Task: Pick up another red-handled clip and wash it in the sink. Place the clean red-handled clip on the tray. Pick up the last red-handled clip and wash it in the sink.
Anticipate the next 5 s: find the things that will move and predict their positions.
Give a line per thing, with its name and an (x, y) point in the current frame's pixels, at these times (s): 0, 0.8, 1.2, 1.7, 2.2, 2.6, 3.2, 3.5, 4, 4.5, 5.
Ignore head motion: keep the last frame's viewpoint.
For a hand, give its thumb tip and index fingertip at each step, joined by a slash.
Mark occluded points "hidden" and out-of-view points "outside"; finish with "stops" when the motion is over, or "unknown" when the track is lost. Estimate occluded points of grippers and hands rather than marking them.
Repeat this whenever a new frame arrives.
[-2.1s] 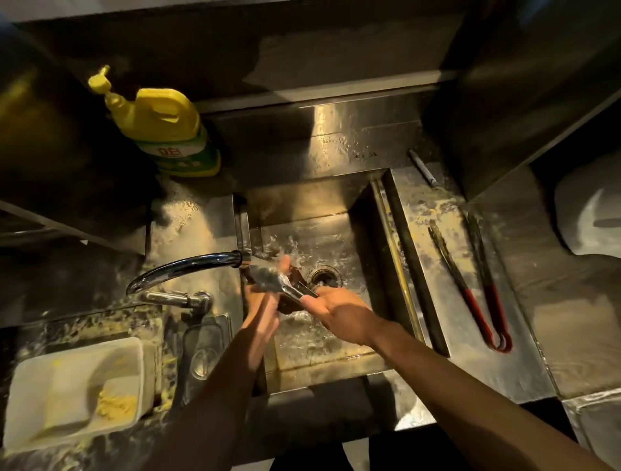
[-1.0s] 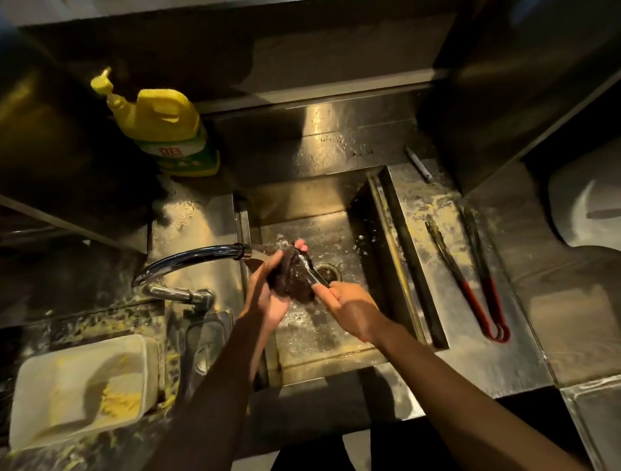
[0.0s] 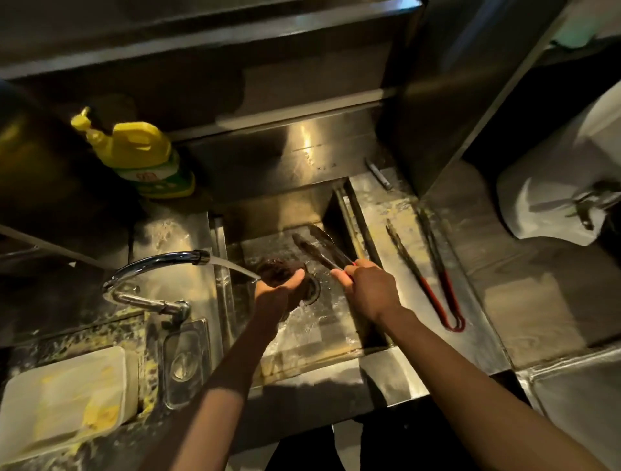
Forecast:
red-handled metal tongs: (340, 266) outside outside outside outside outside outside outside hidden hidden hidden
red-handled metal tongs: (429, 272) (429, 272) (429, 272) (429, 272) (429, 272) (429, 272) (429, 272) (429, 272) (428, 275) (407, 267) (316, 295)
dark brown cloth: (282, 275) (612, 220) outside outside outside outside outside (551, 269) (432, 287) (356, 290) (259, 277)
left hand: (306, 271)/(298, 275) outside outside outside outside outside outside (569, 265)/(570, 263) (434, 282)/(436, 281) (360, 287)/(368, 282) (250, 246)/(263, 252)
right hand: (335, 270)/(348, 284) outside outside outside outside outside outside (595, 239)/(595, 258) (438, 285)/(449, 280) (406, 276)/(409, 271) (315, 299)/(325, 313)

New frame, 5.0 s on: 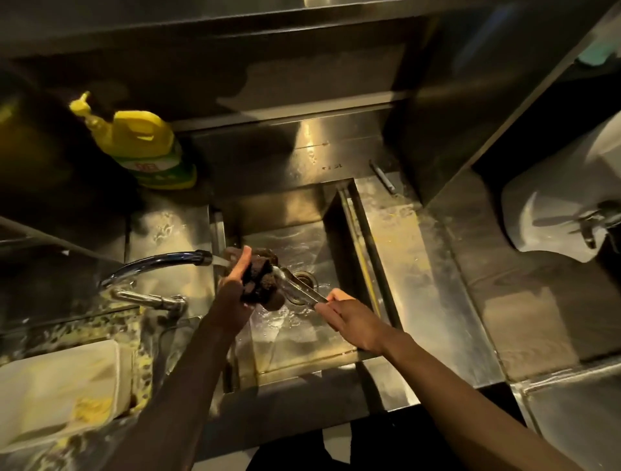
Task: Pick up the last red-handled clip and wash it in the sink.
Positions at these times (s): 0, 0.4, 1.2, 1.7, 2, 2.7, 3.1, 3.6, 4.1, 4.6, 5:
red-handled metal tongs: (316, 299) (290, 296) (300, 288) (277, 296) (274, 297) (290, 294) (301, 296) (294, 293) (318, 288) (344, 264) (424, 229)
dark brown cloth: (260, 280) (253, 294) (231, 264) (257, 283) (248, 274) (250, 283) (267, 275) (255, 290) (243, 289) (284, 279) (354, 250)
left hand: (253, 248)/(265, 254) (260, 256)/(258, 271) (252, 264)/(248, 268) (243, 261)/(261, 263) (246, 266)/(249, 268) (259, 266)/(262, 269) (264, 262)/(274, 264) (263, 260)/(263, 274) (252, 276)/(246, 280) (302, 266)/(297, 267) (375, 235)/(371, 232)
right hand: (316, 305)/(326, 320) (292, 307)/(297, 317) (302, 297)/(322, 307) (274, 297)/(287, 325) (273, 302)/(290, 327) (296, 300)/(312, 316) (292, 297)/(306, 319) (290, 300)/(309, 318) (313, 293)/(326, 308) (342, 273)/(344, 287) (410, 244)/(405, 259)

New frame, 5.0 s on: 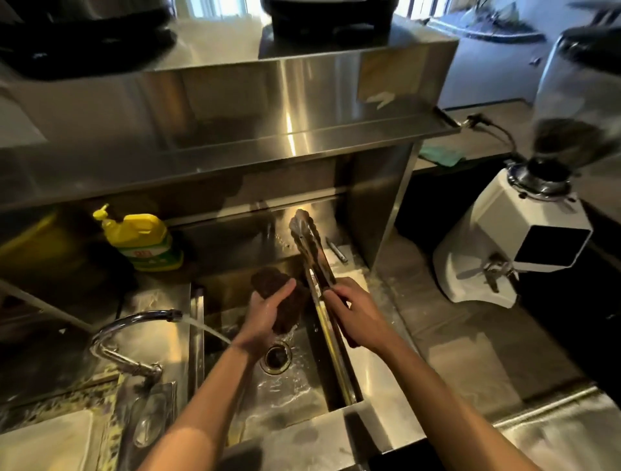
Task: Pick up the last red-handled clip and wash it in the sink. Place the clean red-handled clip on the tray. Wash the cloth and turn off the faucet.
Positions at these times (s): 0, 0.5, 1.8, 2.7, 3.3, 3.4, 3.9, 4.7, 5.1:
red-handled metal tongs: (325, 277) (489, 253) outside outside outside outside hidden hidden hidden
dark brown cloth: (282, 297) (425, 270) outside outside (535, 276) (490, 275) (328, 301) (194, 369) (180, 375)
left hand: (296, 285)/(296, 284) (437, 256)/(438, 251) outside outside (551, 259)/(541, 264) (504, 260)/(496, 264) (339, 286)/(339, 285) (201, 345)/(211, 346) (183, 351)/(191, 362)
right hand: (325, 291)/(325, 303) (471, 268)/(456, 272) outside outside (573, 232)/(572, 243) (521, 233)/(521, 242) (342, 268)/(346, 274) (201, 386)/(192, 327) (195, 389)/(177, 339)

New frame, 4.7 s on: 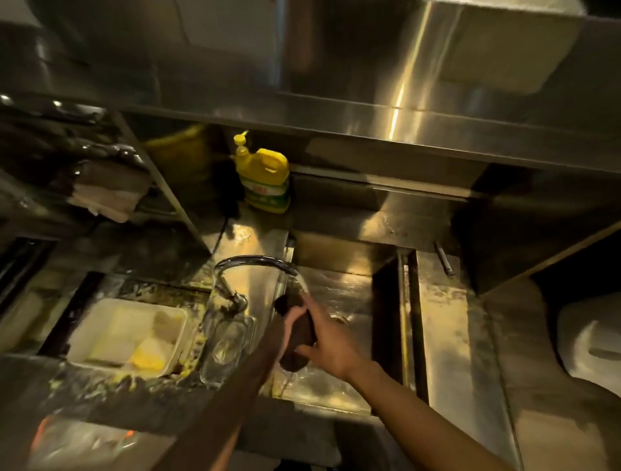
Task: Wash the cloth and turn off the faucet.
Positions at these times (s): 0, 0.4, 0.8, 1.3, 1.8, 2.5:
dark brown cloth: (296, 330) (282, 329) (287, 318) (257, 267) (246, 264) (243, 262)
left hand: (304, 308)/(312, 313) (288, 307)/(288, 318) (257, 315)/(261, 316) (220, 297)/(215, 291) (218, 294)/(218, 269) (212, 298)/(210, 283)
right hand: (295, 347)/(302, 288) (287, 345)/(286, 293) (288, 332)/(292, 305) (259, 282)/(268, 268) (244, 282)/(263, 256) (245, 288)/(245, 286)

